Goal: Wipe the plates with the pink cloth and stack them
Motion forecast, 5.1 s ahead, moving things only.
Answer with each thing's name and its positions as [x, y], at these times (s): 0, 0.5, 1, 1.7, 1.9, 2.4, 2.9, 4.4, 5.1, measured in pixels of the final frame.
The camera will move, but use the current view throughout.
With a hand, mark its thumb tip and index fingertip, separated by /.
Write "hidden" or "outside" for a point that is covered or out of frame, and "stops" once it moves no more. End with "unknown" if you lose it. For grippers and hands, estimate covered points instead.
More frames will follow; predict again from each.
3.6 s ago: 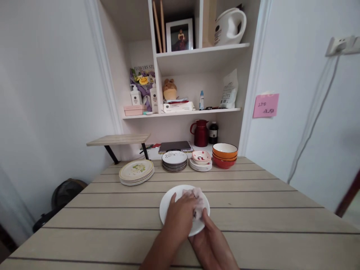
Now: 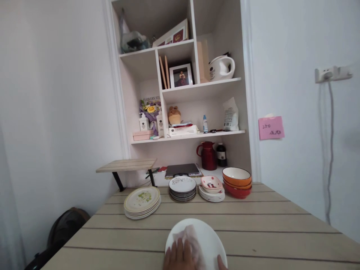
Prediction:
pink cloth: hidden [200, 233] [189, 243] [186, 239] [188, 261] [205, 240] [189, 258] [202, 255] [208, 268]

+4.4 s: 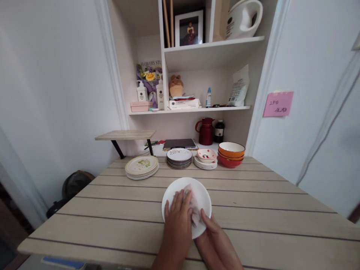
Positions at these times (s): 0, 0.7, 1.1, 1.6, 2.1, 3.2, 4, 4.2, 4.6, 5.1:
pink cloth: [191, 204] [195, 212] [197, 212] [197, 213] [199, 211] [181, 184] [179, 203] [190, 195] [185, 189] [192, 219]
left hand: [185, 211]/[191, 193] [191, 219]/[198, 203] [190, 221]/[198, 209] [195, 223]/[200, 220] [203, 221]/[213, 212] [182, 192]/[186, 181] [185, 216]/[191, 203] [195, 212]/[200, 193] [196, 204]/[193, 186] [200, 235]/[200, 216]
right hand: [201, 209]/[193, 198] [207, 207]/[194, 198] [206, 205]/[195, 199] [207, 206]/[197, 201] [206, 206]/[195, 200] [212, 204]/[193, 195] [207, 207]/[193, 198] [208, 205]/[193, 198] [208, 204]/[193, 201] [204, 207]/[188, 206]

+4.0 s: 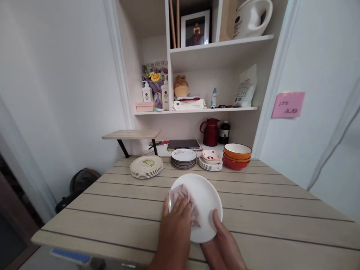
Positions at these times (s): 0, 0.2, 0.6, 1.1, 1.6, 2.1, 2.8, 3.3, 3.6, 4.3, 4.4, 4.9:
plain white plate: [195, 208] [193, 210] [193, 213] [193, 208] [192, 211] [189, 213] [188, 215] [188, 215] [187, 216] [190, 215] [190, 215] [190, 212]
pink cloth: [183, 202] [194, 195] [190, 189] [197, 219] [192, 194] [185, 197] [183, 208] [180, 214] [179, 220] [187, 219] [191, 217] [185, 195]
left hand: [190, 216]/[195, 203] [200, 212]/[205, 194] [201, 204]/[198, 187] [205, 236]/[204, 217] [202, 210]/[200, 191] [190, 212]/[190, 194] [185, 221]/[185, 213] [184, 228]/[183, 219] [182, 237]/[181, 228] [185, 240]/[191, 217] [190, 236]/[195, 212] [190, 206]/[188, 192]
right hand: [213, 208]/[198, 198] [213, 206]/[198, 198] [213, 205]/[198, 201] [210, 208]/[193, 206] [214, 206]/[196, 199] [209, 207]/[192, 200] [206, 209]/[190, 201] [206, 208]/[188, 203] [205, 209]/[188, 203] [204, 210]/[190, 205] [204, 210]/[191, 203] [207, 207]/[194, 197]

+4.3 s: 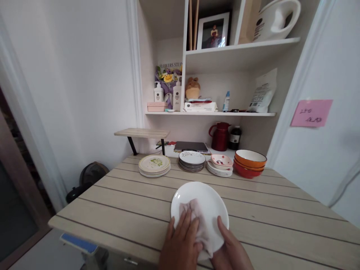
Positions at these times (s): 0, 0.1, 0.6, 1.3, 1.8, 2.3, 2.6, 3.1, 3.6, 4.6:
plain white plate: [200, 219] [200, 218] [200, 216] [200, 214] [203, 213] [201, 215] [199, 216] [197, 216] [198, 215] [202, 211]
pink cloth: [195, 223] [200, 221] [194, 198] [195, 225] [213, 212] [195, 203] [189, 208] [183, 219] [185, 220] [208, 204]
left hand: [193, 244]/[199, 221] [198, 240]/[204, 216] [199, 209]/[197, 195] [203, 239]/[197, 218] [221, 226]/[224, 211] [198, 211]/[198, 199] [191, 222]/[193, 207] [185, 240]/[186, 226] [191, 238]/[189, 220] [217, 218]/[222, 213]
right hand: [215, 216]/[200, 208] [216, 216]/[201, 207] [218, 213]/[204, 201] [216, 214]/[200, 207] [222, 213]/[208, 202] [224, 212]/[206, 202] [224, 214]/[203, 204] [222, 215]/[201, 204] [223, 214]/[202, 204] [223, 212]/[210, 202]

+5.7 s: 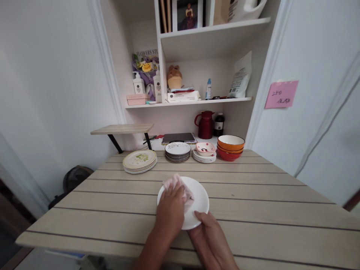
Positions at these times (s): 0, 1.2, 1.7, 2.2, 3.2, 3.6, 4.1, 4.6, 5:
pink cloth: [178, 191] [186, 196] [193, 193] [173, 198] [163, 203] stops
left hand: [182, 198]/[184, 187] [195, 216]/[199, 200] [204, 203]/[205, 195] [183, 209]/[181, 195] [175, 221]/[171, 199] [175, 221]/[171, 199] stops
right hand: [195, 211]/[191, 192] [194, 214]/[193, 194] [195, 209]/[194, 192] [198, 202]/[191, 191] [196, 204]/[189, 192] stops

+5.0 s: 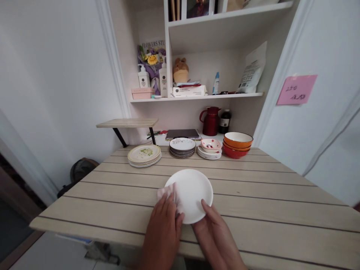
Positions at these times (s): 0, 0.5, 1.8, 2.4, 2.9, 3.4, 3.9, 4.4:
plain white plate: [188, 196] [189, 196] [188, 196] [187, 197] [186, 197] [188, 193] [190, 191] [194, 189]
pink cloth: [168, 195] [168, 196] [168, 198] [169, 202] [174, 200] [191, 200] [198, 189] [195, 183]
left hand: [181, 216]/[178, 195] [180, 215]/[176, 192] [180, 218]/[178, 199] [180, 223]/[181, 206] [181, 226]/[189, 209] [201, 224]/[206, 208] [207, 207]/[212, 192] [204, 195]/[208, 185]
right hand: [202, 199]/[195, 188] [201, 200]/[194, 189] [201, 199]/[195, 188] [201, 199]/[194, 188] [208, 194]/[192, 189] [206, 194]/[190, 192] [210, 192]/[194, 187] [215, 190]/[200, 183]

